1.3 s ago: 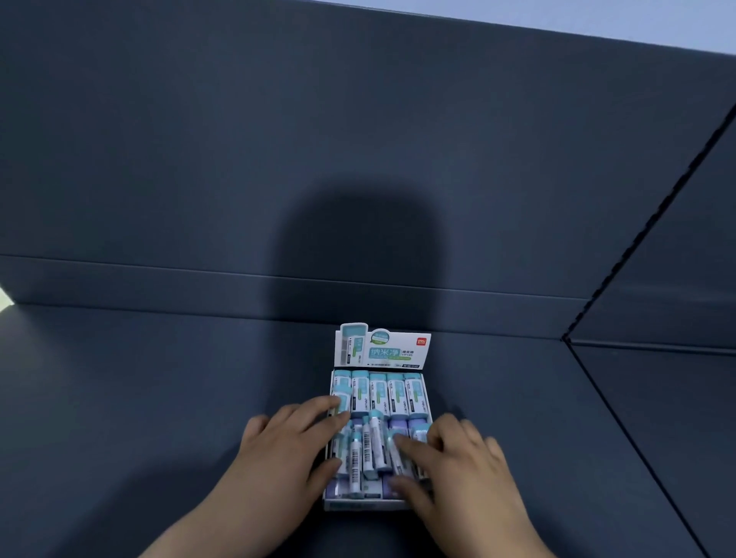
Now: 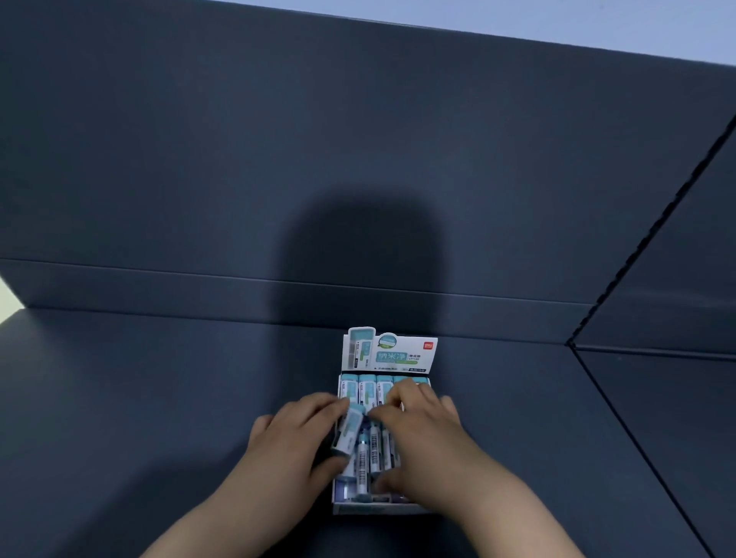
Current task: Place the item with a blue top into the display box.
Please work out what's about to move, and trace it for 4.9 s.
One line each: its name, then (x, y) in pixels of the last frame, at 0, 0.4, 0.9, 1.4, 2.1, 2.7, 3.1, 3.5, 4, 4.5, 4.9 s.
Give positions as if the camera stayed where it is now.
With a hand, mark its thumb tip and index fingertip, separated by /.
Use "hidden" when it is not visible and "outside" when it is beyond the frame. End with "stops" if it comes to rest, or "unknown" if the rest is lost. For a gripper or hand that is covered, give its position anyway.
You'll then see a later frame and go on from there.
blue-topped eraser: (362, 464) (362, 464) (364, 466) (385, 451) (389, 448) (371, 449) (385, 452) (390, 449) stops
blue-topped eraser: hidden hidden hidden (406, 391) (404, 390) (404, 390) (404, 390) (404, 390) (405, 393) (402, 399) (409, 406)
left hand: (348, 453)/(356, 393) (353, 458)/(362, 378) (358, 459)/(355, 373) (396, 403)/(397, 338) (362, 466)/(354, 407) (358, 400)/(369, 373) (375, 462)/(378, 423) (382, 458)/(390, 435) (404, 454)/(383, 423) (387, 461)/(374, 432) (304, 447)/(318, 419)
right hand: (363, 470)/(357, 395) (364, 459)/(355, 397) (347, 491)/(349, 420) (390, 398)/(395, 336) (371, 475)/(375, 395) (357, 472)/(357, 395) (378, 466)/(374, 413) (400, 459)/(401, 403) (404, 404)/(397, 369) (392, 412)/(390, 357) (390, 433)/(400, 370)

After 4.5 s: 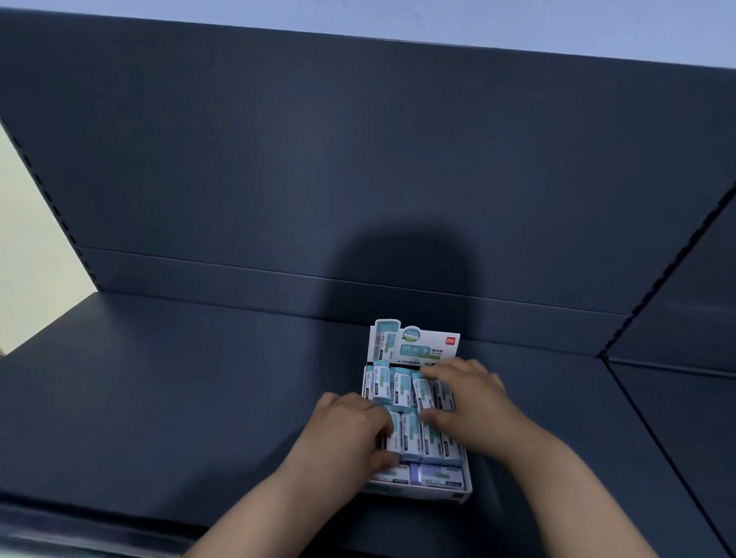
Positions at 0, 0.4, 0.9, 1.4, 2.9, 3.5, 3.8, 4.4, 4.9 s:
eraser display box: (412, 428) (412, 428) (412, 428) (412, 428) (412, 428) (409, 420) (410, 415) stops
left hand: (406, 447)/(395, 420) (329, 428)/(343, 403) (371, 429)/(375, 396) (384, 391)/(400, 354) (377, 447)/(386, 449) (385, 487)/(368, 381) (393, 465)/(371, 372) (396, 450)/(357, 378) (381, 472)/(363, 390)
right hand: (413, 403)/(414, 352) (410, 421)/(423, 364) (353, 469)/(370, 445) (392, 385)/(404, 361) (454, 468)/(439, 475) (419, 497)/(446, 386) (420, 481)/(457, 382) (426, 468)/(449, 385) (413, 486)/(443, 402)

